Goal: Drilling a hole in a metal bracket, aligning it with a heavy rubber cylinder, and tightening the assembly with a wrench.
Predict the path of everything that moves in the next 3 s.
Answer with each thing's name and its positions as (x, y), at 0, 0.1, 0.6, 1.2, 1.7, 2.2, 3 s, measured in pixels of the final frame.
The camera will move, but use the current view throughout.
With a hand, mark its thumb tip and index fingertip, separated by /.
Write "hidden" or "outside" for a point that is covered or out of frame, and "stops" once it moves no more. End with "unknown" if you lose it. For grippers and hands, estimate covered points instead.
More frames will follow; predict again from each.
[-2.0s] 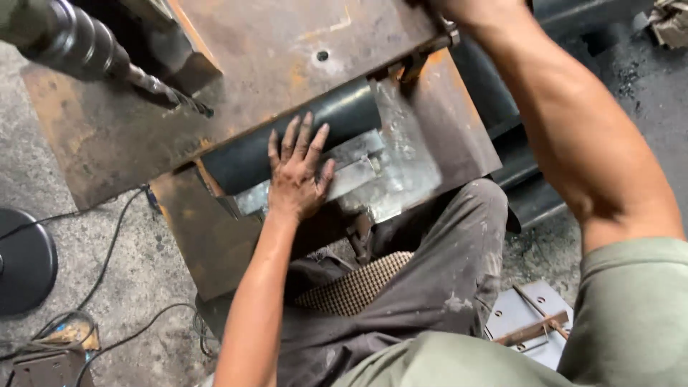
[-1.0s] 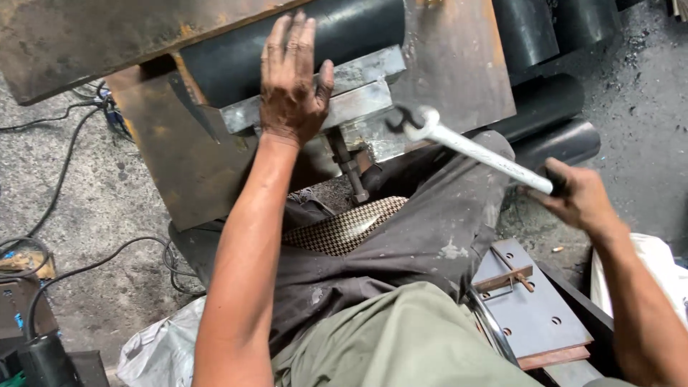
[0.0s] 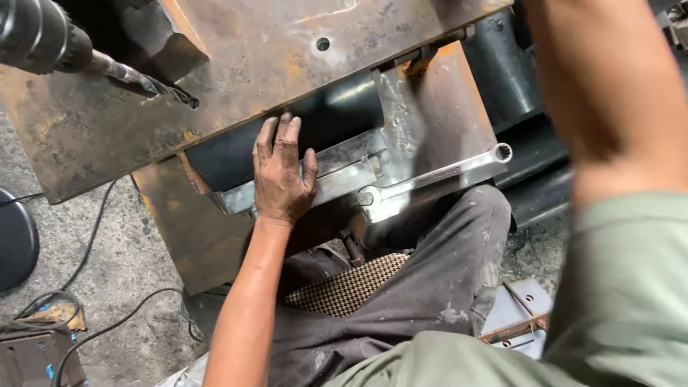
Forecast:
steel bracket plate: hidden hidden (481, 89) (393, 117) (386, 106) stops
threaded hex-head bolt: (439, 45) (439, 45) hidden hidden hidden hidden (454, 50)
left hand: (311, 152)/(297, 119) (311, 149)/(297, 117) (313, 160)/(298, 127) (309, 154)/(296, 121) (313, 156)/(296, 124) (311, 156)/(296, 123) (309, 170)/(290, 139)

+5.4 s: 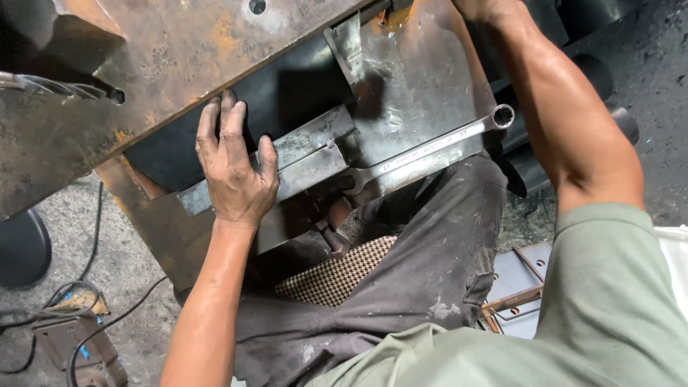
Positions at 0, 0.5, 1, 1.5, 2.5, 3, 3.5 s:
silver combination wrench: (428, 148) (428, 148) (428, 148) (434, 164) (468, 54) (469, 46) (488, 88)
threaded hex-head bolt: hidden hidden hidden (424, 4) outside stops
left hand: (264, 140)/(239, 104) (262, 140)/(238, 105) (261, 138)/(238, 102) (316, 141)/(293, 105) (353, 38)/outside (347, 37)/outside (344, 39)/outside

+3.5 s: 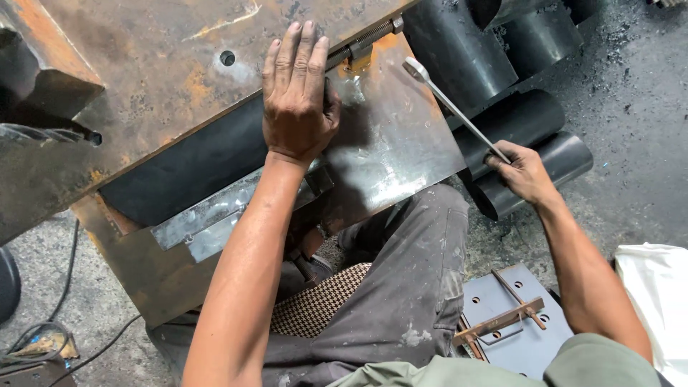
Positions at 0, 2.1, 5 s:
left hand: (320, 82)/(319, 34) (312, 82)/(304, 39) (316, 96)/(318, 53)
right hand: (485, 156)/(486, 157) outside (402, 47)/(394, 34)

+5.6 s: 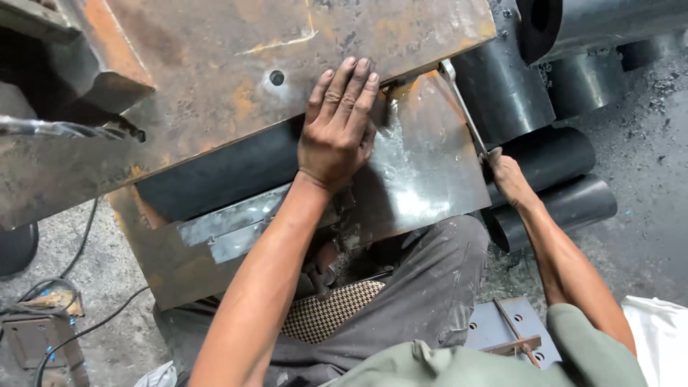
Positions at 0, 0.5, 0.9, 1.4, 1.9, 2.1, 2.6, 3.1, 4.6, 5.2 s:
silver combination wrench: (468, 116) (546, 183) (478, 334) (397, 321) (416, 289) (401, 252) (429, 288) (390, 318) (417, 321) (411, 250)
long dark clamp bolt: (317, 279) (322, 251) (325, 232) (286, 269) (309, 245) (325, 226) (315, 221) (320, 226) (316, 231) (333, 202)
left hand: (360, 112)/(372, 72) (324, 247)/(311, 228) (318, 255)/(349, 250) (310, 247)/(348, 250) (315, 249)/(347, 248) (313, 250)/(344, 251) (311, 250)/(345, 251) (313, 251)/(347, 252) (323, 250)/(348, 252) (326, 248)/(343, 245)
right hand: (492, 148)/(478, 164) (527, 229)/(526, 225) (464, 339)/(470, 318) (369, 315)/(371, 288) (386, 286)/(392, 265) (392, 260)/(409, 246) (415, 294)/(419, 268) (372, 311)/(380, 306) (437, 338)/(436, 311) (424, 265)/(434, 254)

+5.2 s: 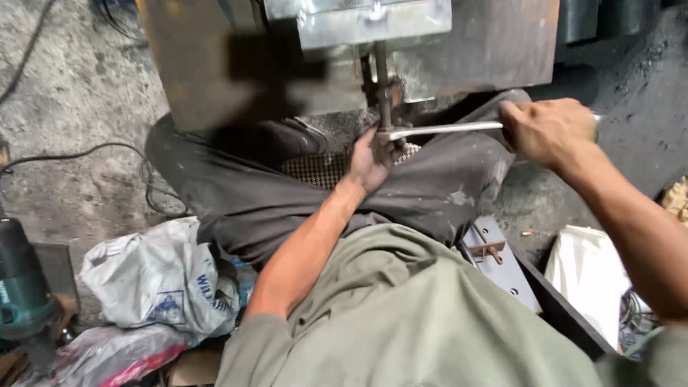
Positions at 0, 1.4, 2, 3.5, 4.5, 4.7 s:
silver combination wrench: (486, 126) (475, 140) (492, 161) (496, 166) (483, 139) (494, 149)
long dark clamp bolt: (383, 91) (379, 101) (376, 95) (369, 87) (376, 95) (374, 96)
right hand: (498, 139)/(511, 128) (498, 135)/(505, 132) (510, 181)/(513, 157) (532, 199)/(542, 171) (528, 138)/(530, 131) (533, 150)/(543, 149)

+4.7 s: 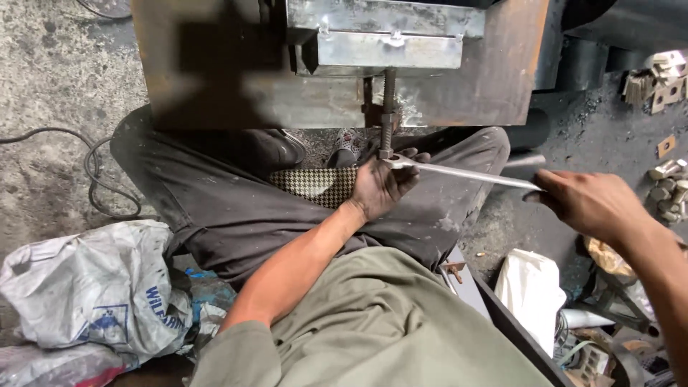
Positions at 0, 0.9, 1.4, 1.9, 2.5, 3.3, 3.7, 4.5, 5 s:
silver combination wrench: (500, 181) (502, 186) (469, 159) (509, 202) (492, 176) (516, 193) (484, 202) (470, 149) (502, 200)
long dark clamp bolt: (388, 114) (388, 112) (382, 119) (403, 109) (394, 110) (384, 107) stops
right hand: (539, 187)/(546, 186) (530, 202)/(541, 190) (512, 156)/(505, 146) (537, 234)/(557, 223) (527, 181)/(542, 175) (546, 212)/(566, 207) (525, 227)/(531, 205) (496, 149)/(508, 147) (549, 231)/(561, 219)

